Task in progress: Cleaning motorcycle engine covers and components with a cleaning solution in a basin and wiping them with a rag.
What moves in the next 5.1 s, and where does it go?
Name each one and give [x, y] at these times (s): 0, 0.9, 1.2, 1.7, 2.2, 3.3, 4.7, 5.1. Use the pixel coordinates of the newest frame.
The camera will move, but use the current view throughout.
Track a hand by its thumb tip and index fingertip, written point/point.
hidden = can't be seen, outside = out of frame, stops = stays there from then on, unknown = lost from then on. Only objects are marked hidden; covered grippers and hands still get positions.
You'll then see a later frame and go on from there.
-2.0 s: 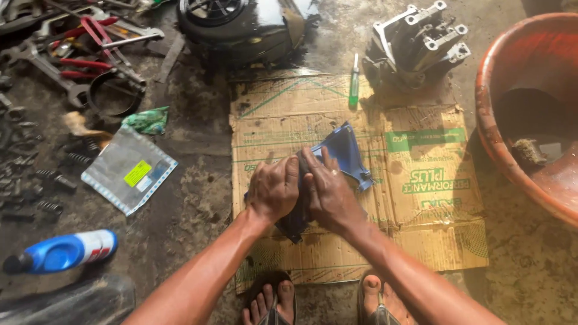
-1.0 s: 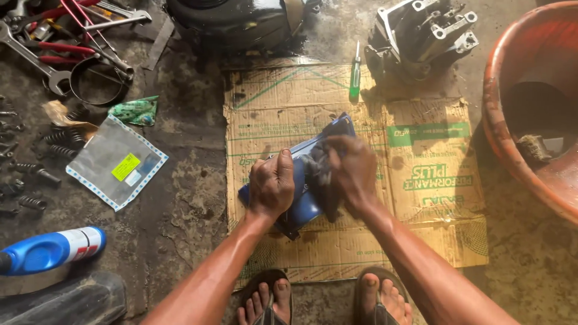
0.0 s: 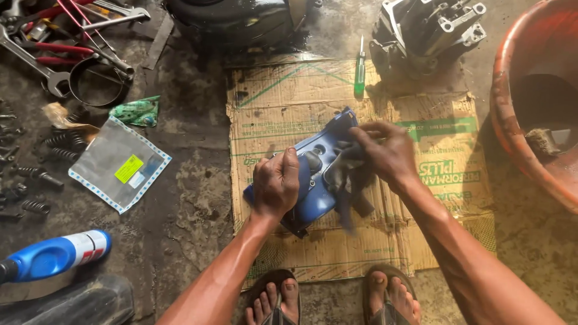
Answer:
blue plastic engine cover: [312, 170] [311, 162] [314, 161] [307, 154] [306, 157] [311, 150] [307, 186] [307, 186]
dark grey rag: [348, 176] [324, 192] [310, 211] [329, 187] [313, 221] [372, 197] [334, 191] [343, 185]
left hand: [292, 149]/[293, 173] [285, 142]/[296, 154] [285, 140]/[291, 157] [278, 140]/[297, 147] [271, 139]/[280, 159] [316, 135]/[307, 148] [317, 182]/[332, 91] [297, 163]/[323, 127]
right hand: [347, 141]/[351, 135] [319, 197]/[322, 181] [310, 220]/[310, 195] [311, 184]/[327, 155] [317, 258]/[301, 231] [383, 224]/[380, 169] [407, 224]/[400, 210] [389, 199]/[394, 176]

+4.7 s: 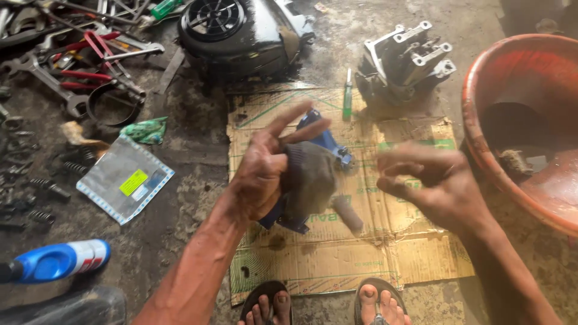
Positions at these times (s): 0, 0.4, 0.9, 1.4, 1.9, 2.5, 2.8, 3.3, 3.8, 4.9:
blue plastic engine cover: [303, 167] [303, 167] [303, 167] [291, 157] [288, 156] [289, 152] [288, 156] [294, 165] [302, 163] [298, 167]
dark grey rag: [309, 179] [319, 181] [370, 160] [306, 178] [311, 158] [309, 148] [309, 151] [320, 163] [322, 177] [339, 166]
left hand: [294, 170]/[305, 100] [279, 157]/[301, 132] [309, 136]/[305, 130] [288, 203]/[250, 168] [290, 198]/[254, 169] [289, 197]/[257, 166] [288, 198]/[255, 168] [292, 202]/[262, 169] stops
right hand: [377, 215]/[369, 203] [360, 195]/[364, 175] [399, 125]/[385, 100] [300, 214]/[306, 180] [318, 146]/[319, 140] [315, 143]/[317, 129] [303, 148]/[300, 152] [312, 155]/[308, 149] [312, 180]/[307, 173] [339, 149]/[345, 150]

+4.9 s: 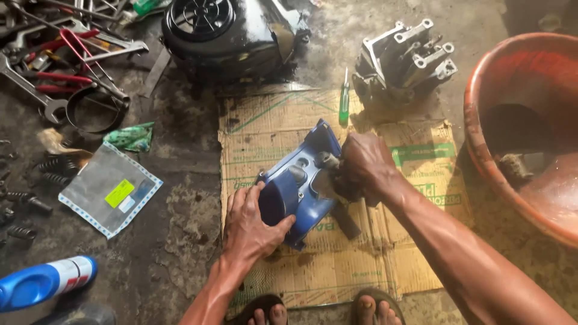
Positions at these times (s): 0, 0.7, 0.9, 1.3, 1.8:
blue plastic engine cover: [300, 182] [295, 177] [274, 174] [281, 183] [274, 180]
dark grey rag: [343, 176] [386, 164] [438, 176] [362, 173] [284, 191]
left hand: [292, 217]/[259, 182] [284, 216]/[253, 185] [238, 189]/[268, 199] [229, 186]/[273, 206] [233, 192]/[266, 193]
right hand: [343, 157]/[350, 159] [412, 140]/[402, 139] [460, 163]/[448, 158] [372, 151]/[367, 140] [289, 212]/[285, 196]

